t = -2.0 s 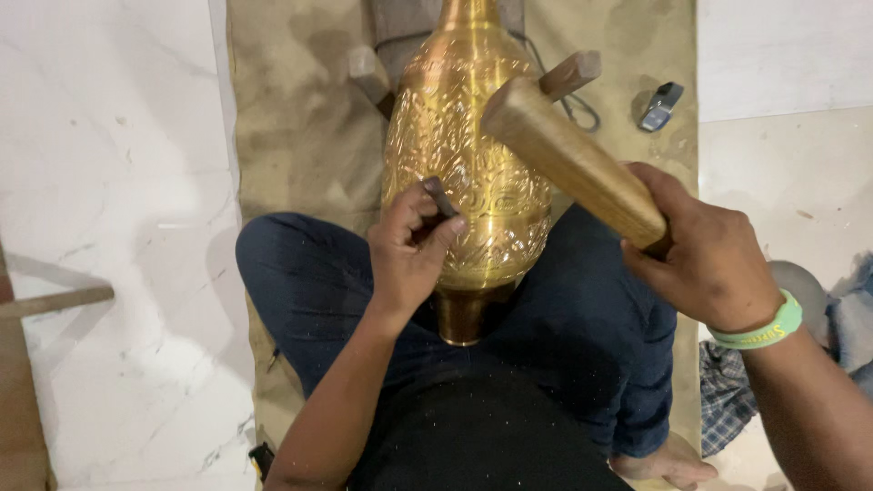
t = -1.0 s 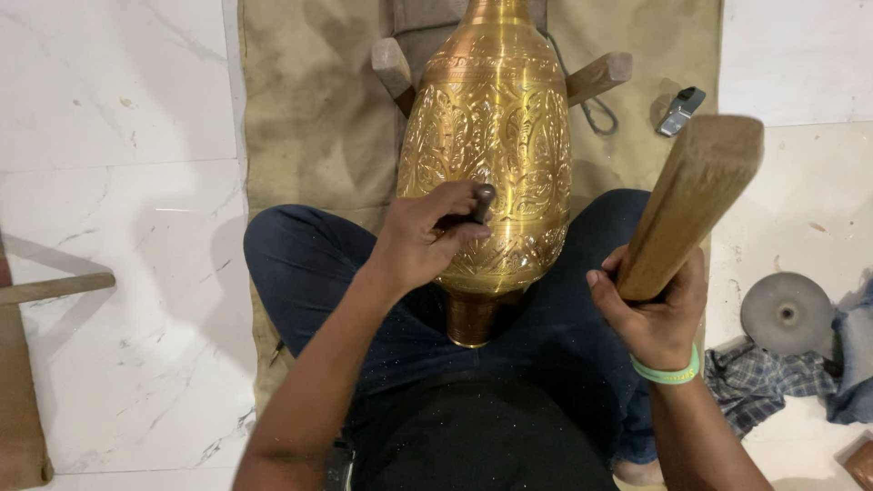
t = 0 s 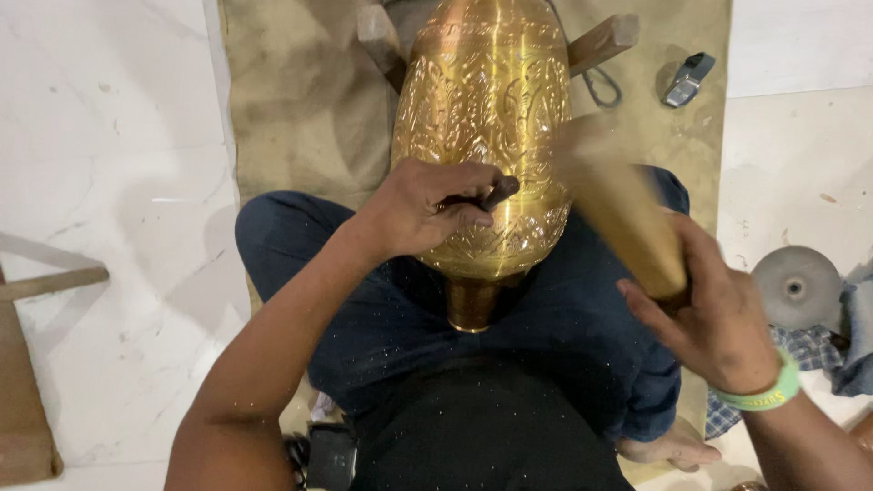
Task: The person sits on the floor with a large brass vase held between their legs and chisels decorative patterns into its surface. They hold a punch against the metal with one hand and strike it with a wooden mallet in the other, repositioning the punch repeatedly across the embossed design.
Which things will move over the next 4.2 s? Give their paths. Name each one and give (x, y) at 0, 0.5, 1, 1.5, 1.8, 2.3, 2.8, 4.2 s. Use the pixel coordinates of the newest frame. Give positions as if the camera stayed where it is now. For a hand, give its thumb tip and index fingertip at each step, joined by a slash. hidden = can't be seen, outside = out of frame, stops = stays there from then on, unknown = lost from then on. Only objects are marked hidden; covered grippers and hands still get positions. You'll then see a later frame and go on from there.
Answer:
wooden mallet: (628, 222) (622, 232) (666, 227) (613, 239) (616, 235) (614, 226) (640, 250) (568, 177)
dark metal punch: (496, 192) (499, 195) (501, 196) (502, 197) (502, 195) (494, 193) (509, 204) (455, 221)
left hand: (490, 222)/(503, 179) (489, 221)/(506, 183) (486, 216)/(507, 179) (491, 222)/(509, 185) (488, 217)/(511, 180) (478, 209)/(504, 175) (487, 220)/(510, 188) (481, 207)/(458, 209)
right hand: (624, 294)/(659, 223) (618, 297)/(670, 216) (624, 303)/(670, 219) (616, 309)/(655, 216) (621, 302)/(675, 216) (622, 293)/(666, 205) (609, 281)/(645, 240) (647, 195)/(604, 116)

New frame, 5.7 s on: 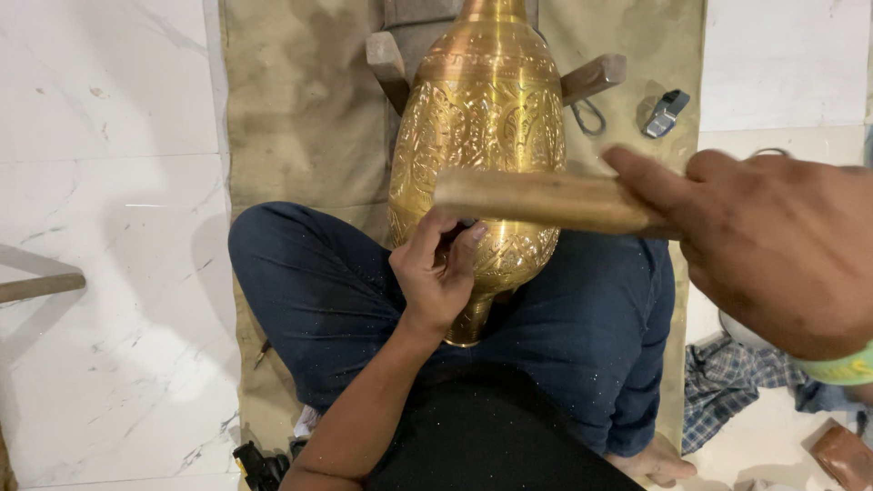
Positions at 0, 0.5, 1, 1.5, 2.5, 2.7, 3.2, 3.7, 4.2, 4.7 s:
wooden mallet: (580, 205) (580, 203) (545, 184) (635, 125) (539, 180) (543, 184) (572, 174) (607, 179) (603, 210) (623, 217)
dark metal punch: (456, 232) (459, 229) (458, 226) (474, 215) (476, 214) (478, 215) (483, 214) stops
left hand: (480, 225)/(463, 206) (482, 225)/(462, 203) (481, 224)/(461, 204) (486, 230)/(470, 198) (488, 232)/(474, 207) (490, 232)/(475, 202) (490, 235)/(477, 208) (491, 240)/(481, 214) (491, 237)/(484, 202) (493, 238)/(486, 205)
right hand: (657, 229)/(607, 149) (655, 234)/(608, 146) (654, 215)/(604, 130) (624, 224)/(667, 154) (609, 226)/(584, 145) (608, 233)/(583, 151) (624, 234)/(604, 159) (630, 252)/(629, 169) (660, 264)/(647, 184) (662, 271)/(670, 184)

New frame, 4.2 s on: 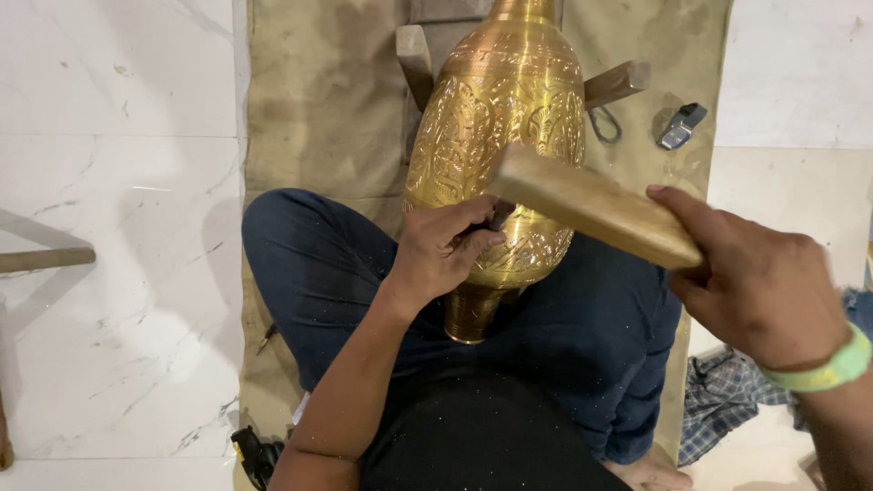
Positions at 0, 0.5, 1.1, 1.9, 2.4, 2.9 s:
wooden mallet: (614, 215) (634, 224) (614, 231) (700, 125) (607, 191) (599, 228)
dark metal punch: (498, 214) (499, 213) (492, 212) (481, 200) (478, 215) (482, 219)
left hand: (501, 236)/(496, 200) (503, 238)/(499, 203) (491, 228)/(492, 198) (490, 224)/(479, 188) (487, 235)/(478, 202) (490, 232)/(479, 209)
right hand: (668, 273)/(660, 192) (670, 280)/(684, 193) (681, 297)/(663, 210) (658, 248)/(662, 152) (644, 251)/(660, 189) (659, 275)/(659, 187)

